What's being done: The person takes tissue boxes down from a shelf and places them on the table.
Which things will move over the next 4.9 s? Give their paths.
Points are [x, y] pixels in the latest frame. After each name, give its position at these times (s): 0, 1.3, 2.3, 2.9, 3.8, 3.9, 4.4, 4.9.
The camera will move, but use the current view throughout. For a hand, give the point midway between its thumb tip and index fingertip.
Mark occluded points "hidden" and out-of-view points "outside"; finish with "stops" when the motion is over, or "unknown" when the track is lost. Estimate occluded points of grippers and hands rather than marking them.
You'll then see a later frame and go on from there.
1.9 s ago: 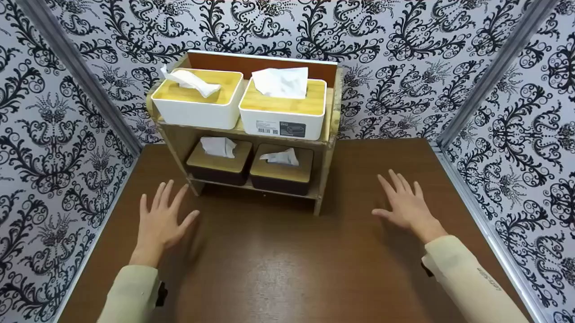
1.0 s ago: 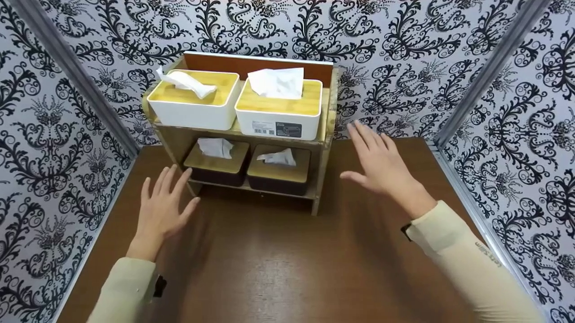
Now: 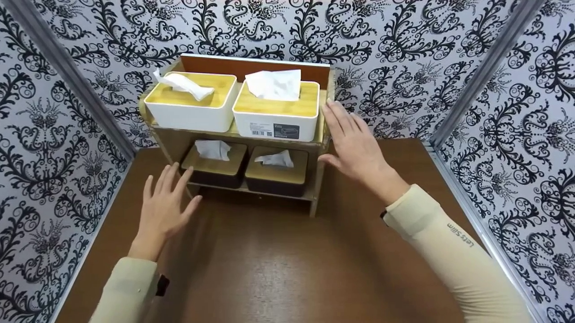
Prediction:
right hand: [322, 136] [323, 133] [335, 114] unknown

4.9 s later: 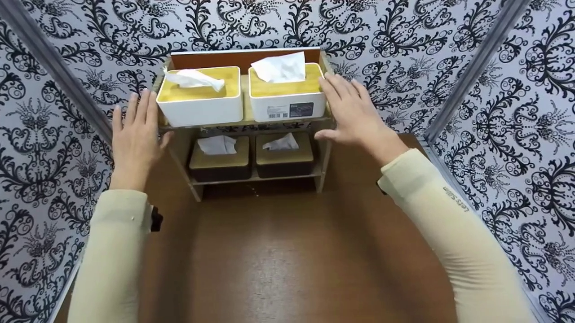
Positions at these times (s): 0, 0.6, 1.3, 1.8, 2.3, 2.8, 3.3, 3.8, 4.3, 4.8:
white tissue box with wooden lid and label: [287, 89] [287, 89] [287, 89] [287, 89] [278, 82] [280, 84] [281, 84] [285, 84] [289, 88] [292, 100]
right hand: [319, 109] [307, 91] [296, 85] [284, 85] [282, 89] [282, 90] [284, 91] [286, 92] [288, 96] [292, 109]

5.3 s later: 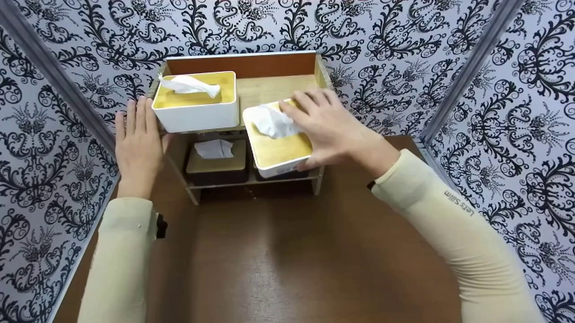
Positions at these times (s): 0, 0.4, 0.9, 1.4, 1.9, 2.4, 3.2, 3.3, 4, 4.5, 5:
white tissue box with wooden lid and label: [287, 133] [291, 154] [302, 182] [316, 202] [336, 207] [359, 204] [390, 200] [391, 199] [405, 202] [411, 203] [415, 204]
right hand: [290, 138] [293, 159] [307, 187] [321, 205] [339, 210] [362, 209] [390, 203] [392, 202] [407, 205] [415, 205] [416, 207]

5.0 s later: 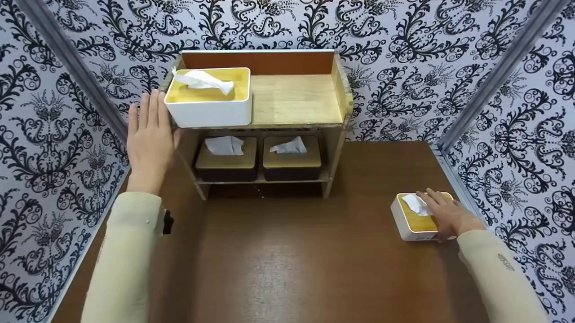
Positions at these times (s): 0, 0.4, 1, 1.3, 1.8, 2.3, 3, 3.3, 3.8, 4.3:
right hand: [429, 218] [413, 215] [375, 208] [359, 208] [334, 211] [309, 208] [278, 184] [266, 165] [257, 120] [236, 101]

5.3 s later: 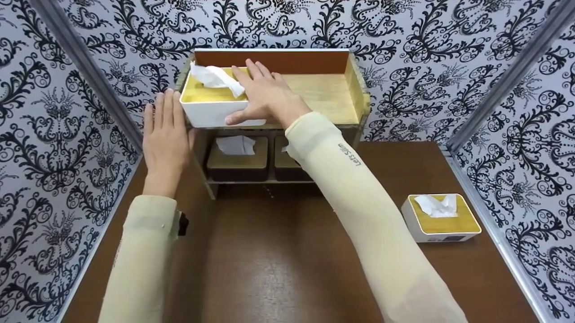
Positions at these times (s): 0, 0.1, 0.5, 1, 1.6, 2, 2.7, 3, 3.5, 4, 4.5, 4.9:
white tissue box with wooden lid: [224, 93] [224, 93] [223, 94] [224, 95] [224, 95] [227, 97] [236, 94] [249, 97] [263, 110] [270, 121] [271, 141] [272, 160]

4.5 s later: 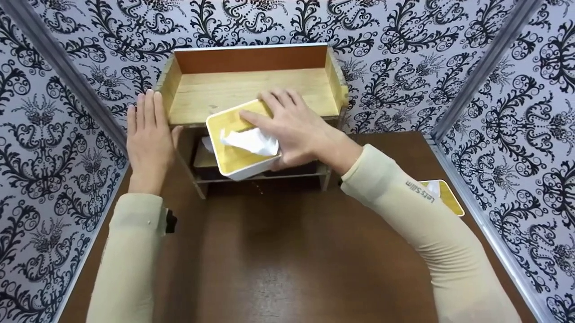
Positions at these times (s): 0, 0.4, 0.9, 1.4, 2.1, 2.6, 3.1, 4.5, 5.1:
white tissue box with wooden lid: [252, 135] [255, 155] [265, 174] [277, 195] [303, 210] [321, 214] [340, 210] [360, 208] [360, 208]
right hand: [255, 145] [263, 161] [274, 180] [286, 199] [310, 215] [327, 218] [344, 214] [363, 214] [363, 214]

